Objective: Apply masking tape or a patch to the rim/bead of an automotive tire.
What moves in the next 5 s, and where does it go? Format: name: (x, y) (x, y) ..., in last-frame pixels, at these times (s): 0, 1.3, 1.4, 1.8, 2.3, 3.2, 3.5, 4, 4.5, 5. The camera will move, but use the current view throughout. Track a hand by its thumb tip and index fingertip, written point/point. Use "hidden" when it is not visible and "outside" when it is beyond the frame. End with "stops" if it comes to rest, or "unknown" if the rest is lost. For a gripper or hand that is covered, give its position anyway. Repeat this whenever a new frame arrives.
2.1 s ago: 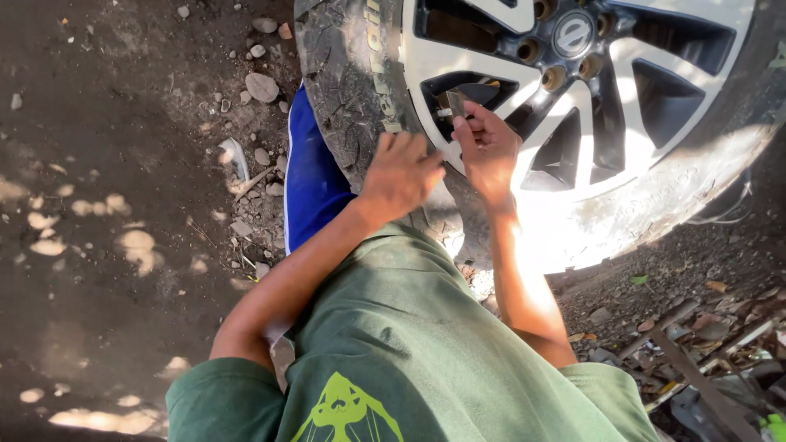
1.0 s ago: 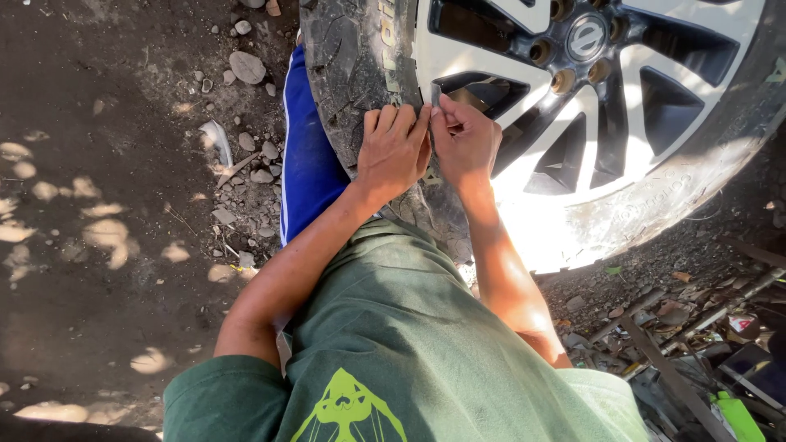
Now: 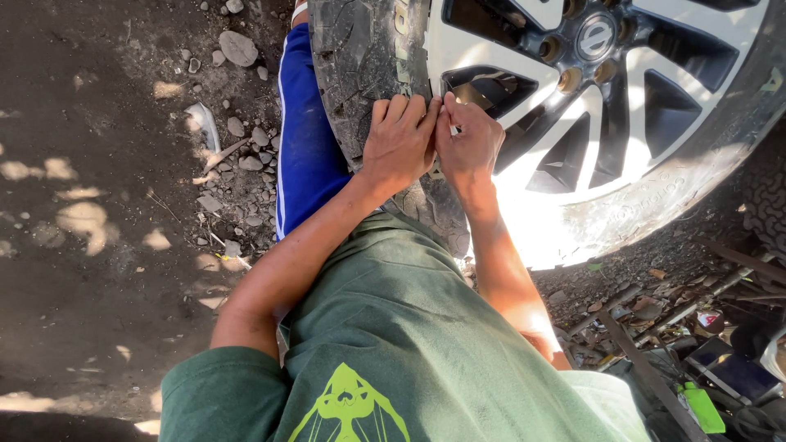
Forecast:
small gray metal cutter blade: (445, 90) (451, 102) (451, 103) (452, 109) (461, 121) (461, 125) (463, 128) (464, 131) (467, 135) (472, 134)
left hand: (432, 135)/(435, 96) (438, 139)/(447, 103) (438, 138)/(446, 103) (440, 143)/(447, 110) (449, 157)/(455, 125) (450, 163)/(459, 128) (451, 162)/(462, 131) (456, 164)/(463, 137) (465, 173)/(464, 140) (464, 182)/(465, 159)
right hand: (445, 107)/(446, 96) (457, 117)/(455, 104) (457, 119)/(455, 105) (459, 125)/(457, 111) (465, 130)/(461, 115) (468, 134)/(463, 127) (472, 141)/(467, 132) (475, 145)/(470, 133) (478, 149)/(475, 137) (490, 148)/(479, 133)

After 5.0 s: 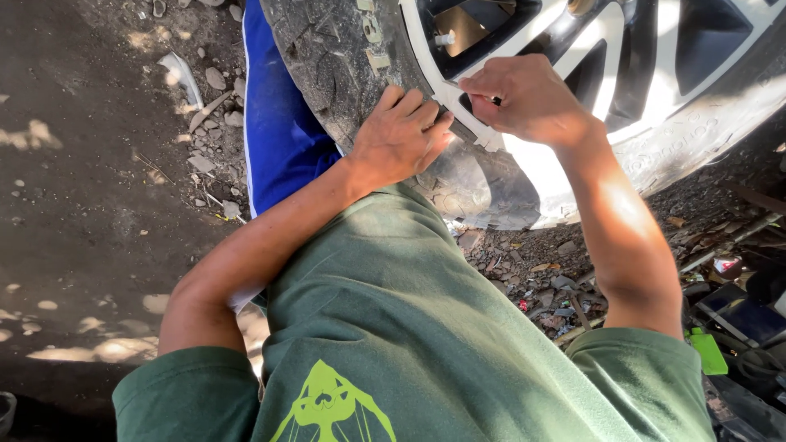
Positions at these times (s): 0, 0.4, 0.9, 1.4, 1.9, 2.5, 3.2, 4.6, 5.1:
small gray metal cutter blade: (456, 83) (458, 80) (462, 74) (544, 86) (537, 136) (579, 175) hidden hidden hidden
left hand: (448, 141)/(448, 114) (452, 146)/(448, 121) (441, 122)/(450, 101) (432, 71)/(437, 73) (452, 43)/(453, 39) outside (464, 292)/(455, 276) (598, 261)/(610, 227) (535, 69)/(514, 31)
right hand: (477, 100)/(464, 82) (484, 95)/(466, 82) (494, 85)/(466, 73) (558, 100)/(562, 91) (541, 152)/(549, 138) (575, 184)/(585, 178) (540, 262)/(538, 265) unknown

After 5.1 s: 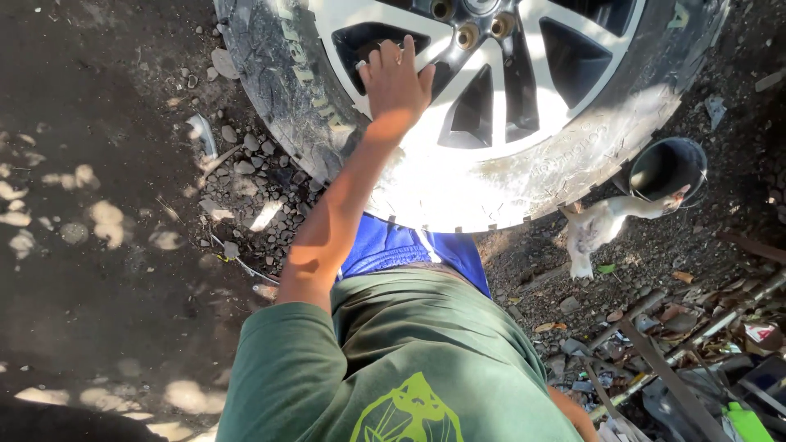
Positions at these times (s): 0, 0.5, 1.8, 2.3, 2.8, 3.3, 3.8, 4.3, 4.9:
small gray metal cutter blade: hidden hidden (389, 83) (363, 95) stops
left hand: (431, 68)/(408, 39) (446, 74)/(430, 45) (356, 122)/(348, 100) (365, 122)/(354, 102) (367, 116)/(353, 94) (367, 115)/(352, 95) (372, 114)/(356, 97) (378, 121)/(366, 103) (391, 129)/(370, 107)

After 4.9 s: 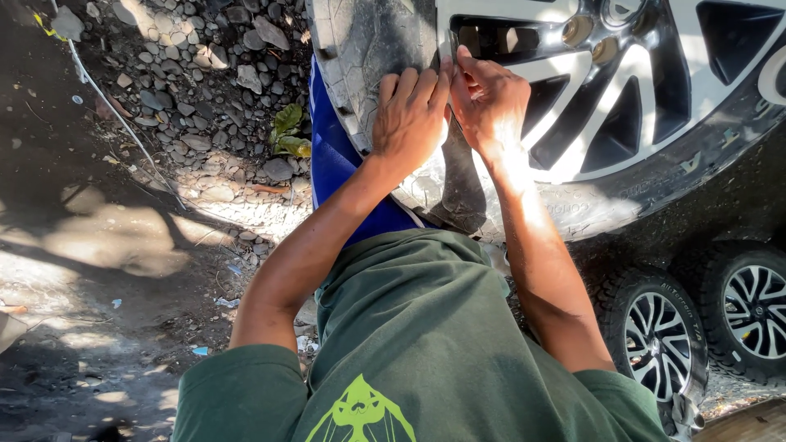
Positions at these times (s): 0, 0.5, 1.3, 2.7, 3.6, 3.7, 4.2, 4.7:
small gray metal cutter blade: (453, 47) (454, 50) (457, 70) (533, 78) (540, 151) (550, 159) (570, 182) (541, 121)
left hand: (443, 101)/(446, 62) (444, 97)/(449, 58) (446, 110)/(450, 83) (438, 52)/(451, 43) outside outside (374, 73)/(387, 47) (476, 165)/(473, 114)
right hand: (452, 66)/(458, 48) (455, 73)/(457, 60) (461, 94)/(462, 70) (529, 104)/(538, 82) (535, 167)/(543, 161) (545, 172)/(552, 171) (564, 194)/(575, 179) (543, 132)/(544, 131)

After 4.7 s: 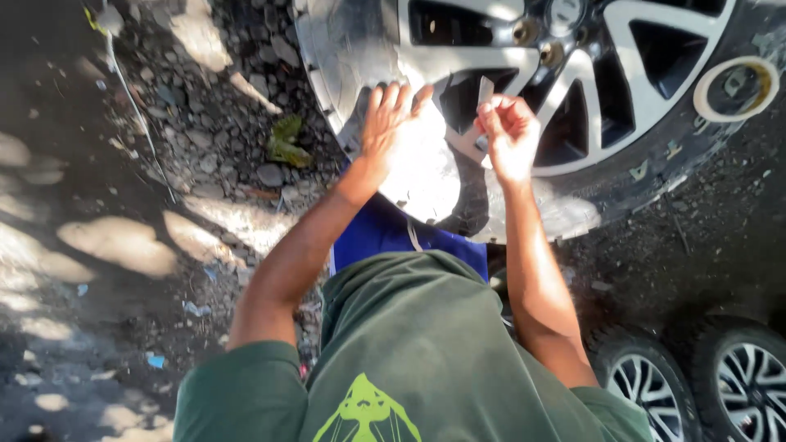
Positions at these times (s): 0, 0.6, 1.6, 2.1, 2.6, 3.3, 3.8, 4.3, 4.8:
small gray metal cutter blade: (485, 92) (487, 93) (436, 86) (436, 86) (442, 85) (441, 92) (442, 95) (445, 99) (449, 106)
left hand: (427, 135)/(425, 82) (469, 146)/(459, 122) (431, 122)/(429, 88) (432, 122)/(426, 104) (447, 139)/(445, 125) (445, 136)/(440, 100) (447, 135)/(440, 103) (451, 134)/(442, 108) (455, 140)/(448, 116)
right hand: (487, 103)/(489, 104) (490, 116)/(493, 106) (438, 106)/(440, 84) (438, 113)/(440, 89) (456, 94)/(448, 85) (448, 106)/(444, 99) (449, 113)/(443, 102) (454, 117)/(450, 107) (460, 126)/(456, 110)

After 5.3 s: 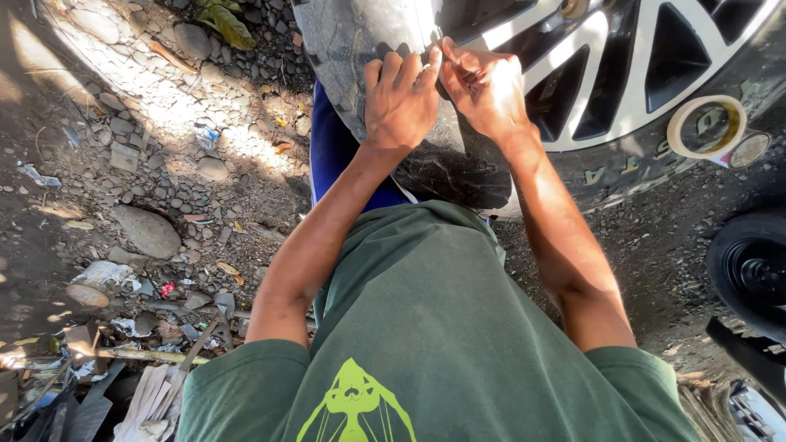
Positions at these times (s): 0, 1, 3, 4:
small gray metal cutter blade: (438, 37) (447, 55) (569, 112) (550, 83)
left hand: (430, 85)/(435, 49) (442, 100)/(448, 64) outside (429, 80)/(430, 56)
right hand: (445, 66)/(447, 47) (465, 74)/(460, 58) (565, 133)/(573, 116) (552, 106)/(552, 92)

